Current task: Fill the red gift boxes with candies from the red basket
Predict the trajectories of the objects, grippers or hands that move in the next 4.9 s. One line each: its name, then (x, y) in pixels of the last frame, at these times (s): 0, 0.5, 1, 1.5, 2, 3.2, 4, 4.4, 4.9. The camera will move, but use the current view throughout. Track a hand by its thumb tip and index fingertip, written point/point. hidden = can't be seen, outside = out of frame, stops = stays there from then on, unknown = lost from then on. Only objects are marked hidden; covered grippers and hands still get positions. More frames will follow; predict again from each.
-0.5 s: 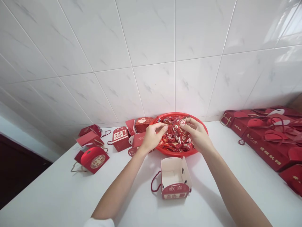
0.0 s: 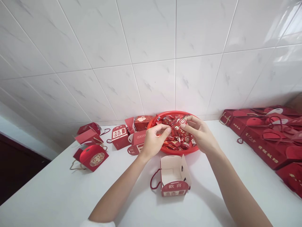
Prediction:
small red gift box with cord handle: (174, 177) (174, 177) (174, 177) (174, 177) (174, 177) (168, 179) (172, 184) (174, 186) (175, 184)
large red candy packet with white emblem: (183, 129) (186, 143) (194, 139) (192, 138) (180, 155) (169, 182) hidden hidden hidden
small dark red wrapped candy: (172, 132) (179, 177) (172, 175) (172, 175) (172, 175) hidden hidden hidden hidden
small red wrapped candy: hidden hidden hidden (174, 138) (167, 181) hidden hidden hidden hidden
left hand: (171, 128)/(172, 130) (172, 145)/(173, 146) unknown
right hand: (180, 124)/(183, 125) (179, 139)/(181, 137) (186, 133)/(190, 131) (185, 132)/(190, 132) (175, 147)/(183, 150) (176, 188)/(172, 174) (180, 188)/(179, 188) (182, 187)/(182, 184) (181, 178)/(182, 165)

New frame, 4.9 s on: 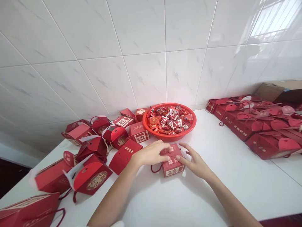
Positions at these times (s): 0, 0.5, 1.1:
small red gift box with cord handle: (172, 161) (173, 161) (180, 162)
left hand: (170, 158)/(171, 154) (170, 158)/(171, 151) (189, 172)/(193, 141)
right hand: (177, 155)/(177, 146) (187, 142)/(190, 150) (183, 153)/(179, 151)

